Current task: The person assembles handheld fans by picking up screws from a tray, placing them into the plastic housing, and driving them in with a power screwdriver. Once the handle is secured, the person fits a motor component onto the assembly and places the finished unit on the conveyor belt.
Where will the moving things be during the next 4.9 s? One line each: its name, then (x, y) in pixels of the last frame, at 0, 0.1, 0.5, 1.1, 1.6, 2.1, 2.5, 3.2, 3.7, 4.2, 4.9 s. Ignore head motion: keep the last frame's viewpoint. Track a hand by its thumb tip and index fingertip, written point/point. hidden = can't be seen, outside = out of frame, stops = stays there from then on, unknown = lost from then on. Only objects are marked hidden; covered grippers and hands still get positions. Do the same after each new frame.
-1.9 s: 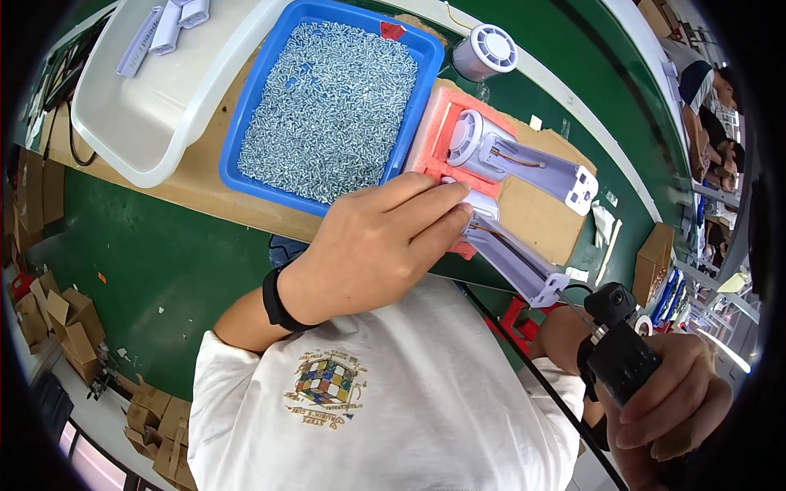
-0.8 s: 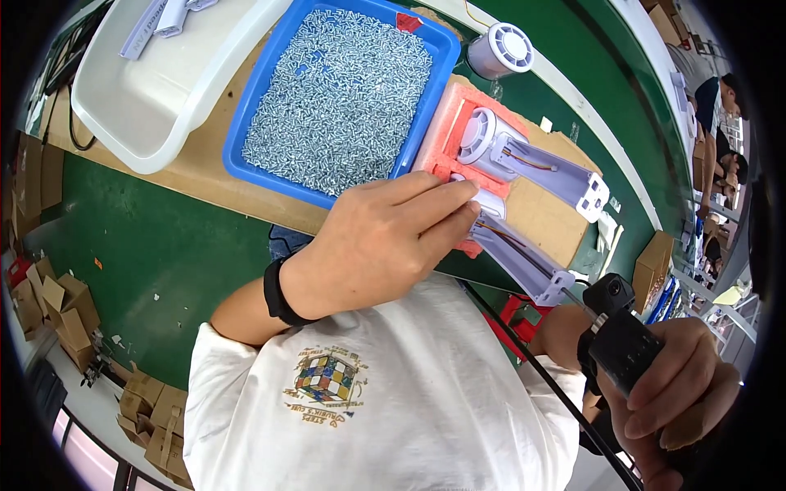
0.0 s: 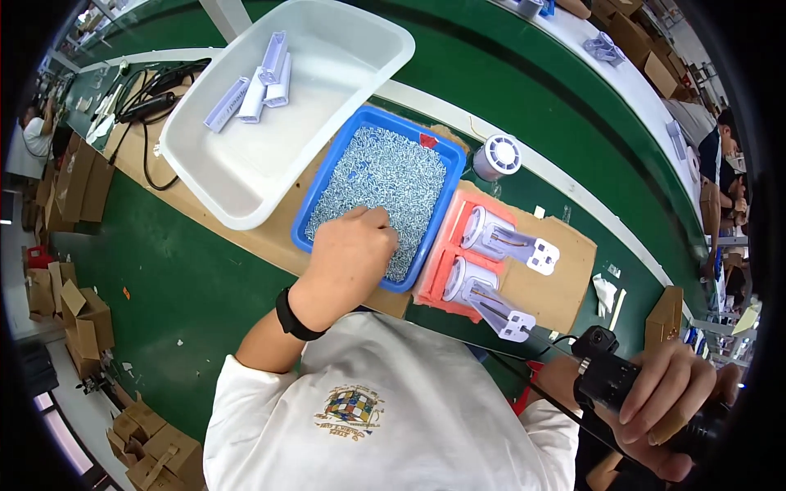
black power screwdriver: (624, 389) (620, 387) (619, 385) (619, 381) (612, 384) (598, 377) (592, 372) (583, 363) (625, 386) (612, 379) (620, 391)
left hand: (385, 246)/(386, 243) (382, 243)/(383, 241) (391, 242)/(388, 239) (459, 297)/(462, 284) (461, 307)/(472, 288) (450, 305)/(466, 277) unknown

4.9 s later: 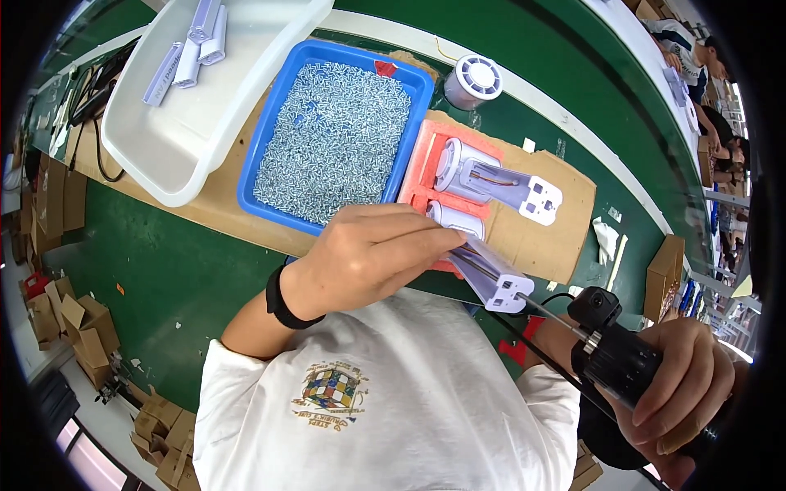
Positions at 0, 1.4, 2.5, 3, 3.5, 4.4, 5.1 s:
black power screwdriver: (629, 367) (616, 366) (606, 355) (589, 344) (695, 419) (670, 315) (663, 297)
left hand: (436, 255)/(455, 235) (431, 255)/(443, 227) (430, 252)/(440, 225) (431, 251)/(438, 225) (378, 202)/(377, 189) (400, 192)/(407, 179) (454, 189)/(463, 168)

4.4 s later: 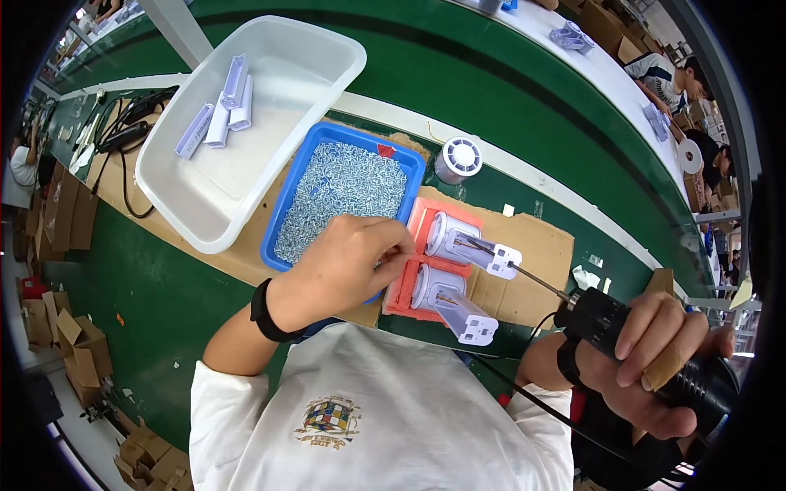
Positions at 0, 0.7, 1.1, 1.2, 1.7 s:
left hand: (397, 256)/(402, 245) (440, 253)/(446, 236) (441, 256)/(447, 239) stops
right hand: (661, 447)/(731, 325) (686, 400)/(718, 319) (688, 396)/(719, 315) stops

